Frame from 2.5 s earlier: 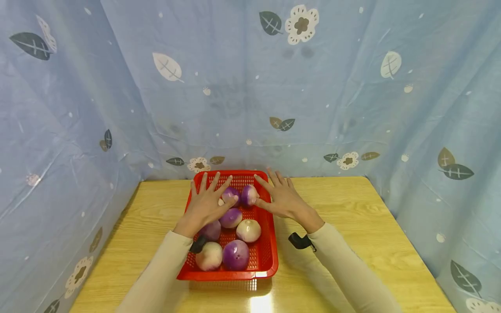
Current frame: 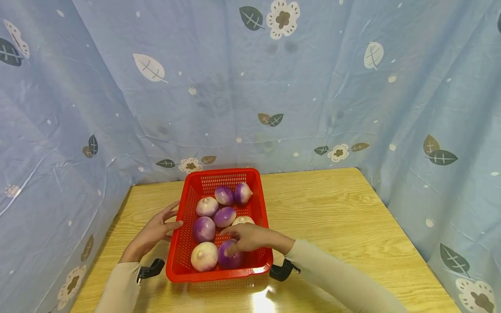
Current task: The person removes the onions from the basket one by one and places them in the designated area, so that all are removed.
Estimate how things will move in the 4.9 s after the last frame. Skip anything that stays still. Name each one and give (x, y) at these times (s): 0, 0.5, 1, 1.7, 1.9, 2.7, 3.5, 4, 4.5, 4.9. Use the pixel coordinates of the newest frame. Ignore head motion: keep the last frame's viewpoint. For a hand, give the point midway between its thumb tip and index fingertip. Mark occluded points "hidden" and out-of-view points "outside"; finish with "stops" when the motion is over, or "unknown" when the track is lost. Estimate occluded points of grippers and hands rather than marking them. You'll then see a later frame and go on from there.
purple onion: (230, 254) (231, 254) (231, 254) (230, 237) (235, 229) (261, 199) (283, 182) (279, 182) (275, 188) (275, 190)
right hand: (223, 247) (224, 255) (225, 254) (228, 233) (233, 226) (265, 194) (291, 176) (285, 177) (279, 183) (280, 184)

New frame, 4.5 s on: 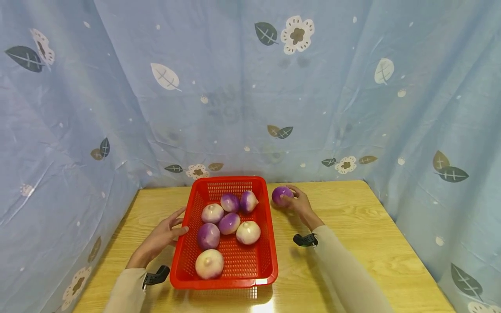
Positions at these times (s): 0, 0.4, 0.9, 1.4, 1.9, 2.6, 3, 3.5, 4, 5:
right hand: (285, 192) (286, 193) (299, 186) (297, 182) (289, 185) (264, 200) (250, 205) (235, 210) (231, 210) (227, 214)

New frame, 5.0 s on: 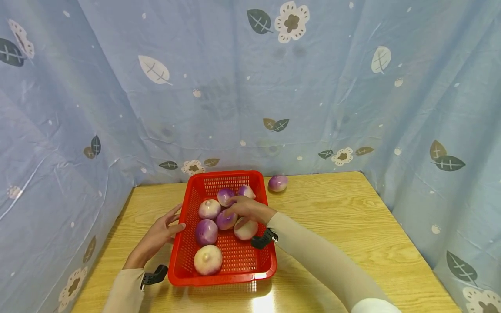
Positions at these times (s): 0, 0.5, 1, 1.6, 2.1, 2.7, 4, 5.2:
purple onion: (226, 219) (224, 220) (222, 217) (221, 210) (229, 200) (258, 191) (301, 176) (296, 185)
right hand: (225, 210) (221, 221) (219, 217) (218, 209) (229, 200) (260, 191) (303, 177) (299, 183)

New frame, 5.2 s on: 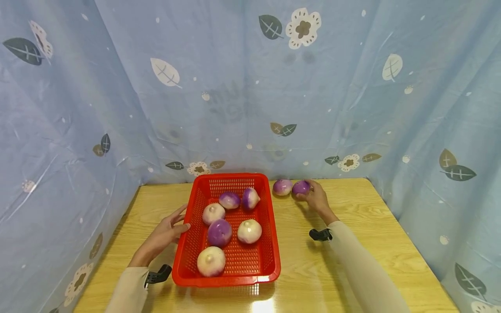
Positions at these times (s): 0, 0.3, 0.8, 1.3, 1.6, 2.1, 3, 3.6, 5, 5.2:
right hand: (304, 188) (306, 186) (300, 187) (291, 188) (282, 192) (269, 200) (239, 217) (225, 227) (215, 230) (215, 232)

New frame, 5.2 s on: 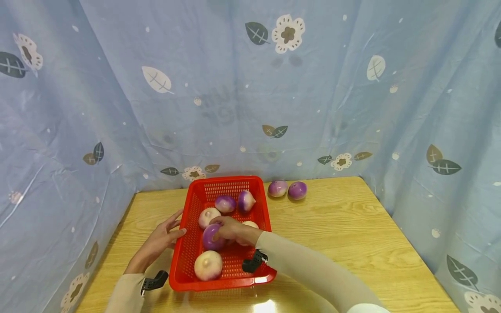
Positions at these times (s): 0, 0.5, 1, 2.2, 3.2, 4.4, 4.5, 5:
purple onion: (214, 237) (213, 234) (216, 227) (241, 209) (279, 200) (317, 196) stops
right hand: (211, 235) (211, 232) (215, 223) (243, 205) (283, 195) (323, 191) stops

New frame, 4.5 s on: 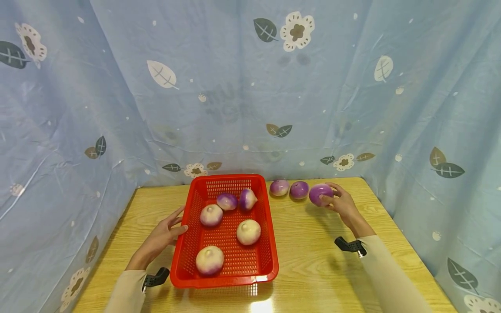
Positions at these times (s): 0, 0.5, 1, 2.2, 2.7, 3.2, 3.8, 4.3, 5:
right hand: (326, 190) (326, 189) (326, 187) (326, 173) (309, 174) (285, 183) (242, 206) (221, 221) (207, 232)

